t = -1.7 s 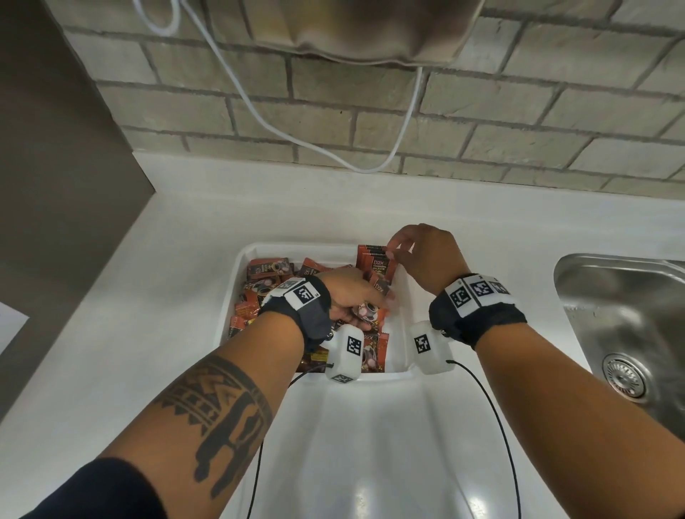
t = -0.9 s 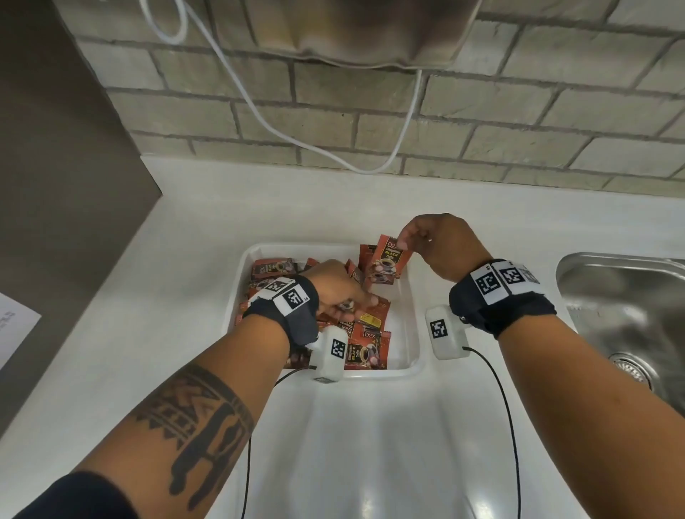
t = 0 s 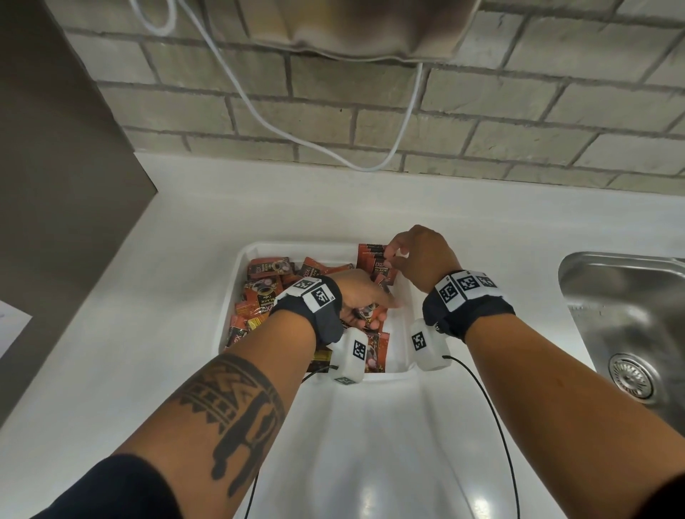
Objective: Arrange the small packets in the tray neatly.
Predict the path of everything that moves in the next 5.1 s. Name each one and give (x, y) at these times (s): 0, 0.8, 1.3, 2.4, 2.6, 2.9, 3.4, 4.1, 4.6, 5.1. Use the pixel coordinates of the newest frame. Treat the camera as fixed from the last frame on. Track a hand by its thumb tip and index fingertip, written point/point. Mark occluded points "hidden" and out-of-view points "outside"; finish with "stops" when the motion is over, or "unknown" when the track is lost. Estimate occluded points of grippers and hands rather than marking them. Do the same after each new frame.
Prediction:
orange coffee packet: (367, 312) (377, 274) (382, 266) (384, 271) (383, 271) (383, 272) hidden hidden hidden hidden
orange coffee packet: hidden hidden hidden hidden hidden (371, 313) (379, 269) (387, 273) stops
left hand: (400, 304)/(385, 317) (397, 300)/(397, 289) (384, 306)/(376, 300) (399, 302)/(388, 315) (400, 301)/(389, 312) (392, 305)/(387, 310) (394, 295)/(393, 281) (385, 328)/(384, 329) (393, 317)/(389, 320) (395, 318)/(393, 320)
right hand: (388, 259)/(386, 258) (388, 277)/(392, 270) (395, 255)/(399, 255) (396, 264)/(394, 259) (396, 264)/(394, 259) (397, 260)/(395, 257) (392, 270)/(392, 265) stops

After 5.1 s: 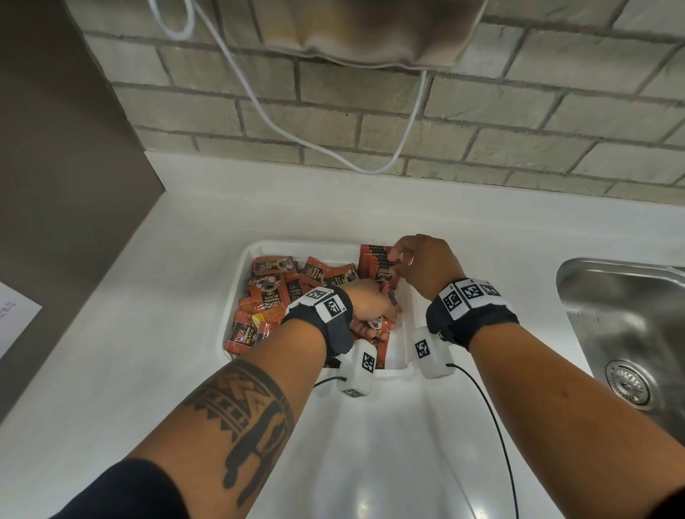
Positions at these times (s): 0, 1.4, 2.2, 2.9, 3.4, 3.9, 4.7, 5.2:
orange coffee packet: hidden (399, 277) (389, 276) (385, 270) hidden hidden hidden hidden
left hand: (395, 317)/(393, 319) (394, 333)/(383, 338) (401, 310)/(382, 318) (403, 307)/(388, 320) (397, 304)/(397, 301) (373, 307)/(354, 308) (406, 307)/(387, 315) (405, 308)/(388, 316)
right hand: (394, 266)/(392, 261) (412, 255)/(406, 261) (401, 265)/(393, 269) (399, 271)/(396, 261) (397, 273)/(399, 268) (410, 259)/(410, 259) (398, 266)/(398, 264) (394, 273)/(395, 267)

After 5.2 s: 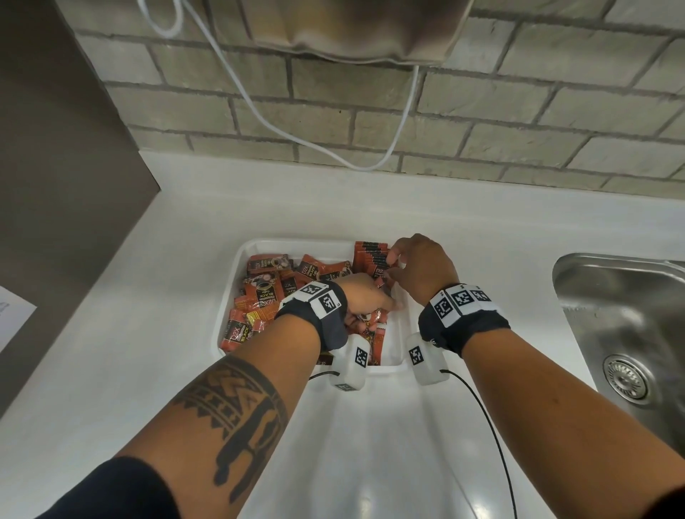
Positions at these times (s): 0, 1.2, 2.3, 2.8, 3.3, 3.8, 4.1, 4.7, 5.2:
orange coffee packet: hidden (387, 279) (379, 273) stops
bunch of orange coffee packets: hidden hidden (323, 272) (323, 272) (323, 272) (339, 283) (348, 289) (325, 286) (371, 309)
left hand: (400, 305)/(383, 312) (390, 312)/(378, 315) (376, 319)/(366, 319) (367, 330)/(358, 313) (354, 308)/(338, 289) (338, 282)/(335, 268) (338, 287)/(329, 273) (333, 271)/(319, 275) (381, 323)/(356, 299)
right hand: (389, 270)/(390, 264) (394, 263)/(390, 267) (387, 295)/(378, 291) (383, 297)/(379, 289) stops

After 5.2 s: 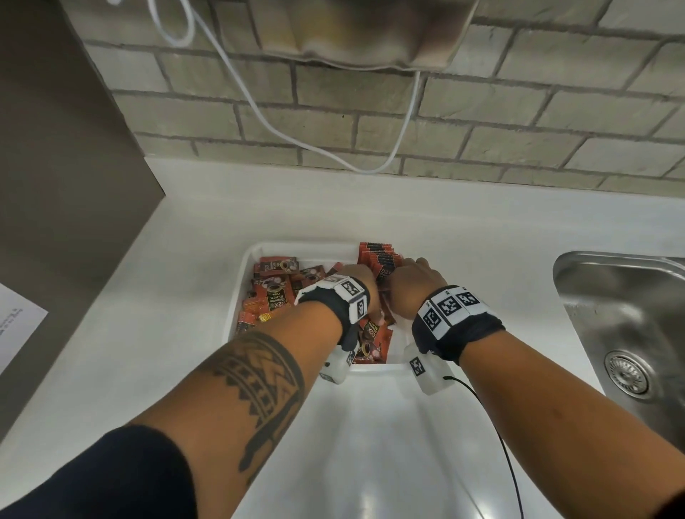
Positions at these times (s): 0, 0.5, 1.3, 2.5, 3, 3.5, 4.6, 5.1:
bunch of orange coffee packets: (381, 307) (368, 316) (378, 327) (357, 313) (384, 318) (409, 329) (360, 328) (361, 319)
left hand: (387, 323)/(362, 299) (375, 310)/(353, 292) (390, 329)/(380, 324) (371, 316)/(367, 311) (374, 289)/(358, 317) (349, 305)/(343, 304) (334, 290)/(337, 297) (338, 291)/(333, 297)
right hand: (388, 299)/(386, 290) (387, 297)/(384, 290) (393, 293)/(387, 291) (359, 310)/(366, 298) (381, 324)/(386, 312) (407, 334)/(409, 324) (364, 339)/(370, 325) (367, 333)/(374, 324)

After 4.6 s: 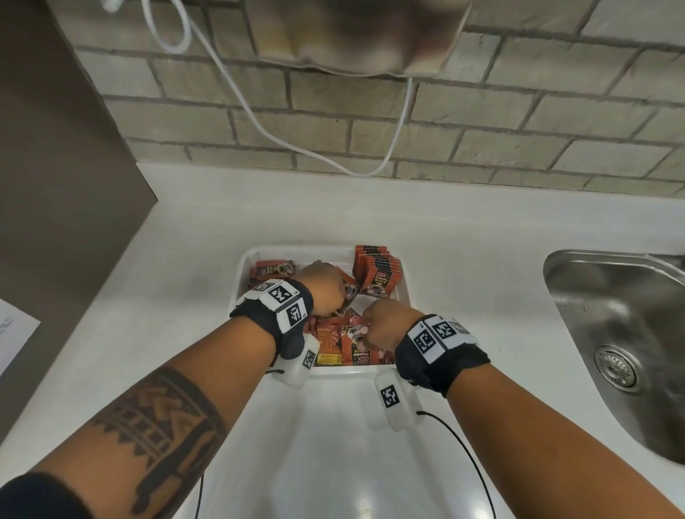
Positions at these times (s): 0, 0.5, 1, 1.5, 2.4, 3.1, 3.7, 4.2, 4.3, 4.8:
bunch of orange coffee packets: (361, 330) (361, 320) (364, 320) (360, 297) (354, 264) (311, 257) (342, 259) (335, 256) (331, 255) (338, 258)
left hand: (331, 293)/(334, 300) (336, 293)/(331, 299) (317, 274)/(308, 281) (343, 253)/(334, 288) (360, 251)/(372, 256) (316, 268)/(327, 243) (365, 264)/(363, 266) (348, 248)/(347, 241) (348, 252)/(346, 238) (334, 239)/(338, 244)
right hand: (363, 341)/(368, 326) (365, 335)/(372, 325) (366, 328)/(369, 323) (367, 305)/(368, 302) (353, 260)/(354, 259) (340, 289)/(342, 274) (348, 276)/(363, 261) (373, 272)/(373, 239) (341, 262)/(356, 245) (343, 273)/(355, 255)

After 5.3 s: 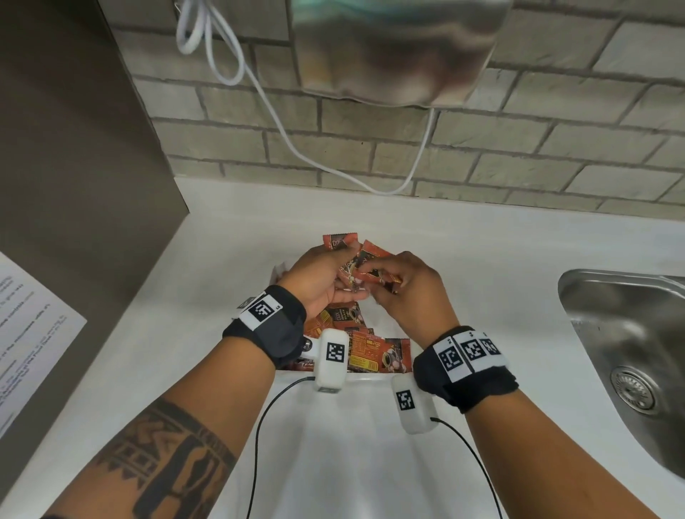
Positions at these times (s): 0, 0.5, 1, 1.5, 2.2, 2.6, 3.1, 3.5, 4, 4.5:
bunch of orange coffee packets: (359, 263) (366, 271) (373, 273) (371, 271) (382, 283) (376, 276) (368, 291) (373, 289) (382, 276) (387, 262)
left hand: (360, 246)/(366, 252) (375, 279)/(374, 283) (384, 298)/(386, 278) (393, 283)/(372, 269) (385, 283)/(403, 271) (388, 282)/(387, 286) (384, 285)/(387, 283) (394, 290)/(400, 274) (401, 288)/(415, 266) (402, 284)/(409, 272)
right hand: (366, 284)/(362, 265) (368, 303)/(371, 274) (371, 279)/(375, 259) (387, 242)/(372, 253) (378, 250)/(366, 256) (356, 308)/(380, 222) (356, 319)/(346, 266) (364, 310)/(348, 265) (371, 301)/(361, 262) (367, 284)/(363, 237)

